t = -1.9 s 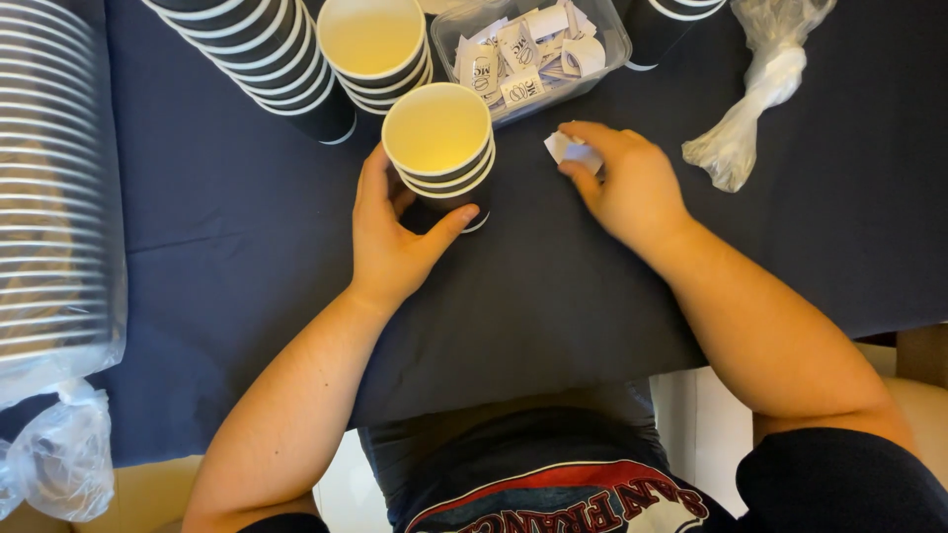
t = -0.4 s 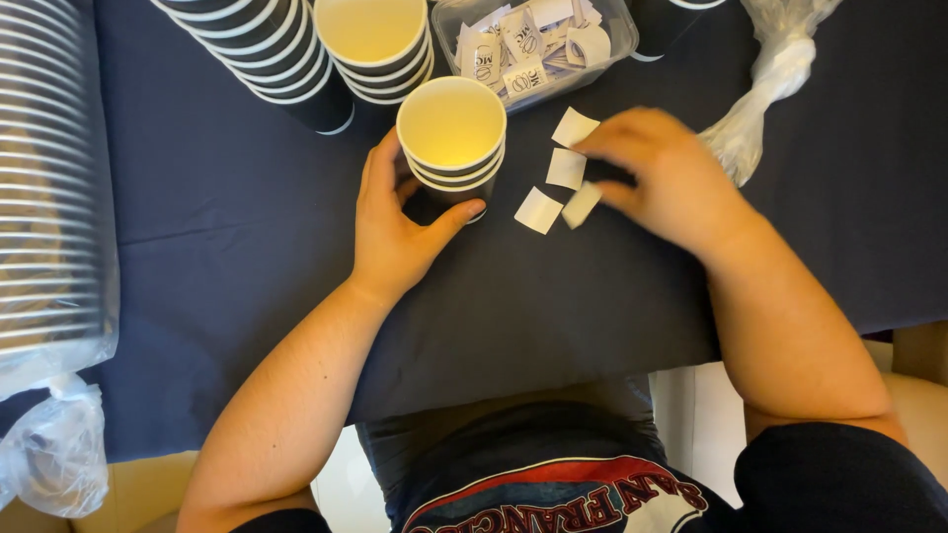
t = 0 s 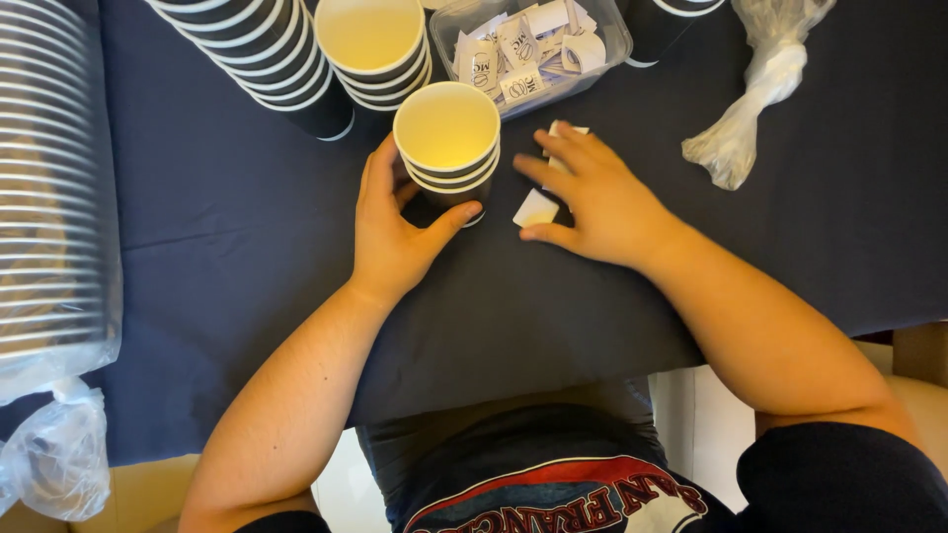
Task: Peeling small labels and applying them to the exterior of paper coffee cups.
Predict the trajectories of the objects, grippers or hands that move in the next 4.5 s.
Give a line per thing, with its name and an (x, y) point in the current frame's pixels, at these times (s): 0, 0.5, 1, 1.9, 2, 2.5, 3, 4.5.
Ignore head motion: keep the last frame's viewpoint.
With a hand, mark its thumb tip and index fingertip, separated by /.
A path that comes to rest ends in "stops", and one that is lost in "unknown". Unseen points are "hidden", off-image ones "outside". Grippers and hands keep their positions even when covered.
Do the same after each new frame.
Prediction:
stack of three black paper cups: (449, 152) (446, 152) (469, 162) stops
white MC logo label: hidden hidden hidden (613, 109) (578, 215) (488, 324) (523, 248) (509, 292)
square white backing paper: (567, 133) (605, 134) stops
square white backing paper: (554, 172) (570, 150) stops
square white backing paper: (535, 210) (625, 180) stops
square white backing paper: (584, 194) (593, 177) (602, 159) stops
left hand: (478, 207)/(404, 126) (474, 209)/(408, 126) (487, 226)/(446, 149) (567, 394)/(587, 388) (590, 438)/(607, 436) (575, 446)/(619, 435) (515, 276)/(502, 275) (476, 243)/(492, 259)
right hand: (523, 227)/(523, 158) (564, 100)/(576, 84) (529, 81)/(515, 54) (597, 117)/(585, 138) (572, 221)/(566, 255) (478, 335)/(486, 344) (511, 248)/(501, 239) (508, 302)/(500, 284)

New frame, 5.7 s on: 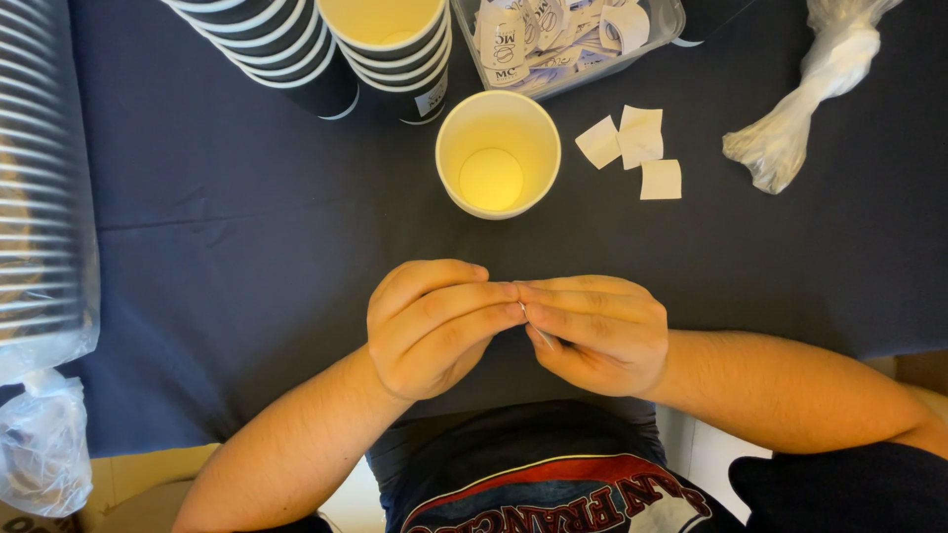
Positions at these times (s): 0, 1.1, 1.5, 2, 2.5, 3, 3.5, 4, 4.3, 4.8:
white MC logo label: (533, 323) (561, 285) (556, 288) (556, 296) (555, 300) (553, 296) (544, 289) (531, 301) (557, 296) (602, 227)
left hand: (473, 272)/(518, 299) (528, 293)/(538, 289) (528, 294)/(533, 289) (526, 296)/(531, 294) (526, 297)/(530, 298) (528, 301)/(530, 302) (522, 304)/(525, 303) (520, 296)/(527, 299) (508, 282)/(518, 288) (482, 267)/(486, 264)
right hand: (529, 325)/(525, 313) (559, 279)/(544, 266) (548, 286)/(538, 268) (543, 292)/(536, 278) (539, 296)/(534, 284) (540, 294)/(529, 282) (533, 285)/(525, 287) (538, 292)/(525, 306) (572, 284)/(565, 290) (610, 219)/(614, 205)

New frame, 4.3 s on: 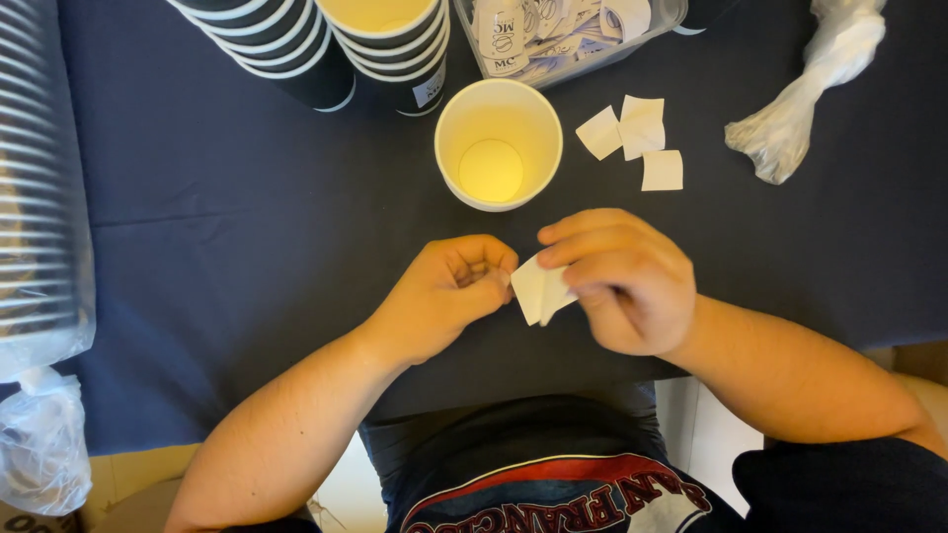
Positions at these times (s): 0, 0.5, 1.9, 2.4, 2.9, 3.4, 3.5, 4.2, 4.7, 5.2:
stack of three black paper cups: (498, 145) (498, 145) (501, 180) (511, 198) (508, 198) (511, 194) (512, 194) (528, 217) (495, 201) (417, 157)
white MC logo label: (558, 289) (603, 218) (529, 258) (540, 265) (537, 262) (532, 257) (534, 257) (539, 279) (503, 269) (456, 228)
left hand: (508, 275)/(519, 281) (481, 260)/(485, 257) (477, 219)/(491, 163) (476, 215)/(487, 153) (497, 237)/(478, 153) (537, 280)/(470, 155) (540, 282)/(472, 156) (532, 285)/(492, 169) (472, 244)/(449, 146) (452, 209)/(363, 111)
right hand: (573, 276)/(567, 282) (611, 210)/(615, 195) (553, 264)/(551, 253) (562, 255)/(555, 239) (560, 251)/(581, 239) (550, 253)/(583, 239) (549, 252)/(586, 238) (537, 287)/(595, 255) (564, 224)/(580, 242) (510, 271)/(522, 222)

